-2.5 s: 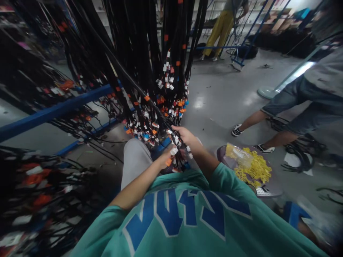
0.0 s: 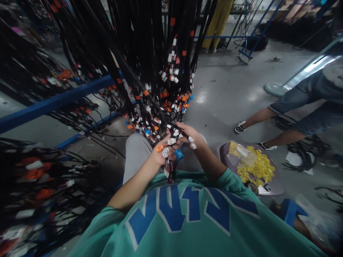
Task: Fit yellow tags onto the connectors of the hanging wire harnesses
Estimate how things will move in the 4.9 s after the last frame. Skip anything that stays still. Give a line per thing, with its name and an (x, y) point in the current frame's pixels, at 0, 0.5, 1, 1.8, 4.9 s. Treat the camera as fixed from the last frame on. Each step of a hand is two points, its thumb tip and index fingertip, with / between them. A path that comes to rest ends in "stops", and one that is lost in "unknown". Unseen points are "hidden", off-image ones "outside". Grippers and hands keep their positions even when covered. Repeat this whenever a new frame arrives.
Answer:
black wire harness with orange band and colored connectors: (146, 93) (148, 92) (145, 97) (134, 110) (131, 110)
left hand: (171, 136)/(179, 140) (169, 139)/(172, 149) (157, 128)/(167, 135) (160, 143)/(163, 140) unknown
right hand: (176, 124)/(170, 123) (184, 122)/(172, 123) (175, 145)/(169, 131) unknown

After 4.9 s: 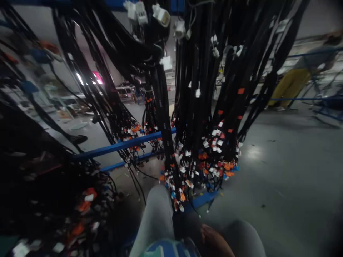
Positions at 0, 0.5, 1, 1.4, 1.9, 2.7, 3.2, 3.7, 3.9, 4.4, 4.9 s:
black wire harness with orange band and colored connectors: (171, 164) (172, 162) (180, 153) (185, 157) (185, 157) (191, 162) (222, 151) hidden hidden hidden hidden
black wire harness with orange band and colored connectors: hidden hidden (176, 171) (179, 179) (179, 180) (181, 187) (173, 191) (182, 190) (185, 192) stops
right hand: (204, 224)/(203, 225) (208, 234)/(208, 230) (209, 241)/(209, 235) outside unknown

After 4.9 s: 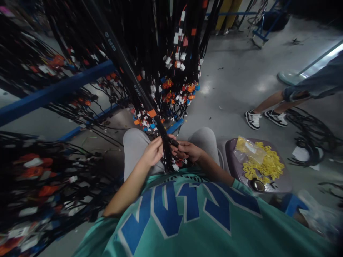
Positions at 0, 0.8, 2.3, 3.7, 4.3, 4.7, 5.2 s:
black wire harness with orange band and colored connectors: (152, 113) (154, 103) (166, 111) (171, 107) (171, 107) (174, 104) (176, 103)
roll of black tape: (258, 185) (258, 185) (191, 142) (194, 135) (198, 133) stops
left hand: (166, 139)/(174, 139) (182, 134)/(179, 130) (185, 149)/(185, 140) (186, 145)/(186, 140) (189, 147)/(191, 136) (194, 146)/(193, 141) (194, 142)/(193, 141)
right hand: (179, 147)/(175, 150) (279, 190)/(275, 188) (196, 153)/(189, 148) (189, 141)/(191, 141) (195, 138)/(195, 138) (196, 141)/(196, 141) (192, 141)/(195, 142)

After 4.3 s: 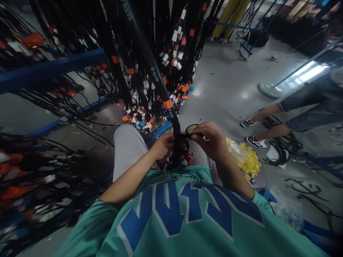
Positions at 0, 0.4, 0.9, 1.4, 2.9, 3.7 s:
black wire harness with orange band and colored connectors: (168, 104) (171, 101) (173, 100) (172, 101) (165, 99) (167, 99)
roll of black tape: (193, 131) (195, 132) (195, 131) (192, 127) (164, 129) (169, 138)
left hand: (183, 145)/(185, 135) (188, 144)/(187, 139) (188, 140)/(187, 139) (188, 140)/(185, 142) (175, 130)/(165, 125) (172, 148)/(163, 133)
right hand: (191, 136)/(190, 136) (192, 138)/(191, 139) (187, 138)/(189, 140) (189, 135)/(188, 132) (175, 140)/(177, 135) (178, 138)/(175, 132)

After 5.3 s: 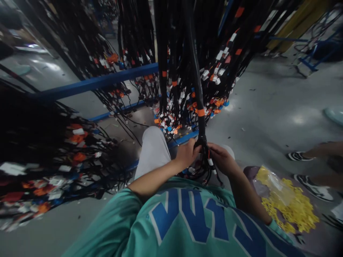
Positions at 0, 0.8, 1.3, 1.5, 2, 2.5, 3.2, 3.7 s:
black wire harness with orange band and colored connectors: (201, 112) (198, 113) (193, 110) (192, 110) (188, 105) (177, 101) (183, 107) (181, 105)
left hand: (200, 147)/(197, 145) (197, 147)/(195, 142) (193, 140)/(192, 137) (190, 138)/(190, 136) (186, 131)/(185, 130) (174, 123)/(173, 120) (183, 134)/(181, 133) (180, 129)/(175, 130)
right hand: (207, 150)/(201, 149) (201, 147)/(195, 140) (197, 142)/(194, 142) (194, 139)/(192, 142) (191, 135)/(193, 138) unknown

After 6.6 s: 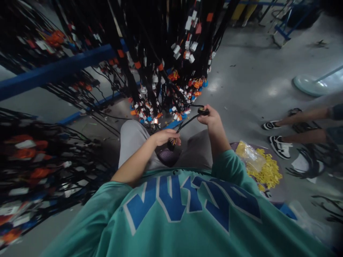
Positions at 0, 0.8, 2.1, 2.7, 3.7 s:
roll of black tape: (203, 111) (207, 121) (200, 126) stops
thin black cable branch with connector: (185, 124) (185, 127) (182, 127) (182, 130) (182, 132)
left hand: (182, 137)/(179, 140) (168, 145)/(174, 135) (161, 138)/(169, 134) (163, 142)/(170, 136) (164, 144)/(171, 138)
right hand: (205, 106)/(209, 108) (211, 116)/(211, 117) (203, 120)/(205, 121) stops

